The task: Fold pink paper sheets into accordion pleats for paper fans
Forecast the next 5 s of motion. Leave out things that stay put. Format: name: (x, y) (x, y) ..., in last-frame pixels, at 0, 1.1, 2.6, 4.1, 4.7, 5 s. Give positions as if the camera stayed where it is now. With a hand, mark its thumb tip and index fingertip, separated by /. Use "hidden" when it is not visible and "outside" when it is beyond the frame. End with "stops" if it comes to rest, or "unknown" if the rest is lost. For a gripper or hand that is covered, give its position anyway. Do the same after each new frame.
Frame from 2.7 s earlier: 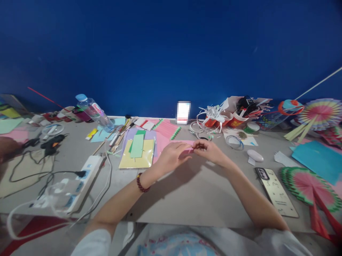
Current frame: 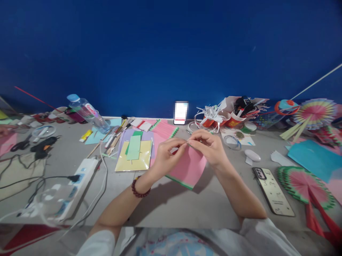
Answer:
pink paper sheet with green edges: (188, 166) (189, 163) (188, 159) (188, 159) (192, 158) (191, 158)

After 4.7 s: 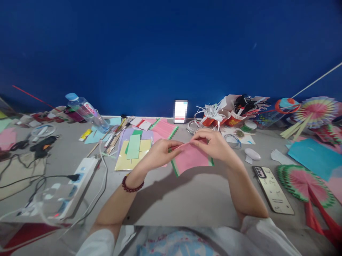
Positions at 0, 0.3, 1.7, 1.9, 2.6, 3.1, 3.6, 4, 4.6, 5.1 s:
pink paper sheet with green edges: (191, 157) (191, 157) (189, 155) (188, 155) (183, 150) (183, 150) (186, 150) (186, 136) (184, 140) (184, 158)
left hand: (186, 149)/(188, 147) (186, 148)/(187, 147) (184, 143)/(185, 142) (183, 143)/(186, 143) (172, 134)/(172, 138) (172, 132)/(169, 138) (170, 131)/(173, 136) (175, 132)/(176, 143) (180, 146)/(178, 149) (179, 151)/(185, 152)
right hand: (191, 141)/(191, 145) (192, 141)/(193, 144) (195, 140)/(194, 145) (195, 140)/(194, 145) (201, 136)/(198, 136) (200, 134)/(200, 138) (201, 134)/(199, 135) (193, 136)/(190, 138) (170, 157)/(172, 150) (193, 142)/(189, 141)

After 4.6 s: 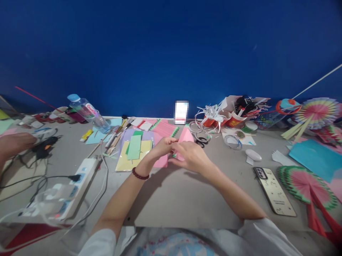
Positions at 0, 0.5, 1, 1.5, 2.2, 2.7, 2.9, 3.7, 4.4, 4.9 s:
pink paper sheet with green edges: (185, 141) (185, 159) (186, 159) (184, 158) (186, 146) (187, 148) (188, 152) stops
left hand: (181, 146)/(179, 150) (180, 152)/(186, 152) (177, 149)/(178, 150) (174, 148)/(175, 147) (180, 148)/(182, 145) (189, 147)/(189, 147) (188, 148)/(191, 145) (188, 150)/(193, 147) (188, 152)/(192, 151) (190, 153)/(193, 151)
right hand: (171, 157)/(173, 151) (194, 142)/(190, 141) (196, 144)/(194, 145) (197, 147)/(193, 147) (197, 142)/(193, 142) (193, 147)/(190, 146) (194, 148)/(190, 148) (197, 150)/(193, 151) (197, 153)/(191, 154) (197, 153)/(193, 153)

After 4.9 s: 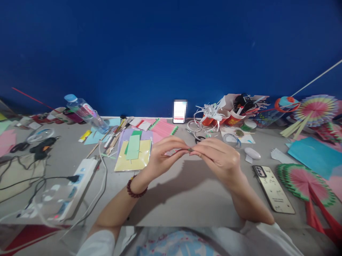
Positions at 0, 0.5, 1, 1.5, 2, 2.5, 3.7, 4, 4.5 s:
pink paper sheet with green edges: (188, 152) (187, 154) (188, 153) (188, 148) (188, 147) (189, 149) (182, 144) (178, 137) (178, 146)
left hand: (187, 152)/(191, 150) (186, 153)/(188, 152) (187, 154)/(188, 150) (184, 147)/(186, 148) (188, 148)/(188, 149) (184, 147)/(187, 148) (171, 138)/(173, 140) (173, 151)/(175, 153) (172, 170)/(175, 159)
right hand: (195, 152)/(190, 153) (194, 153)/(190, 154) (195, 153)/(191, 154) (191, 148)/(188, 144) (194, 142)/(191, 143) (195, 139)/(194, 139) (196, 135)/(193, 136) (195, 145)/(191, 145) (194, 161)/(190, 155)

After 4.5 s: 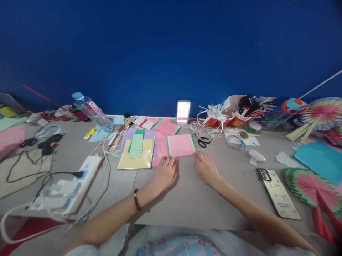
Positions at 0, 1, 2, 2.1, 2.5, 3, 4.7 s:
left hand: (175, 170)/(178, 159) (178, 169)/(179, 156) (173, 167)/(175, 160) (172, 162)/(174, 160) (174, 155)/(175, 156) stops
right hand: (196, 162)/(193, 155) (192, 165)/(188, 155) (198, 162)/(193, 155) (198, 159)/(193, 154) (193, 153)/(190, 152) (195, 154)/(191, 154) (201, 155)/(197, 156)

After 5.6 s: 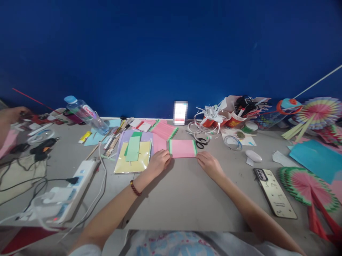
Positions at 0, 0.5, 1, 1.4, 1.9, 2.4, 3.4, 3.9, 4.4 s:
pink paper sheet with green edges: (183, 148) (182, 149) (183, 149) (182, 149) (182, 148) (180, 155) (176, 170) (179, 172) (183, 174)
left hand: (170, 157)/(169, 163) (169, 158)/(169, 162) (169, 165)/(171, 164) (169, 159)/(169, 162) (172, 158)/(173, 157) (180, 146)/(179, 134) (183, 149)/(186, 147) (186, 152)/(188, 151) (185, 153)/(189, 152)
right hand: (198, 158)/(194, 158) (199, 159)/(195, 160) (200, 163)/(193, 160) (197, 159)/(195, 158) (181, 161)/(178, 156) (185, 146)/(178, 145) (188, 150)/(187, 147) (190, 150)/(190, 148) (191, 148)/(191, 147)

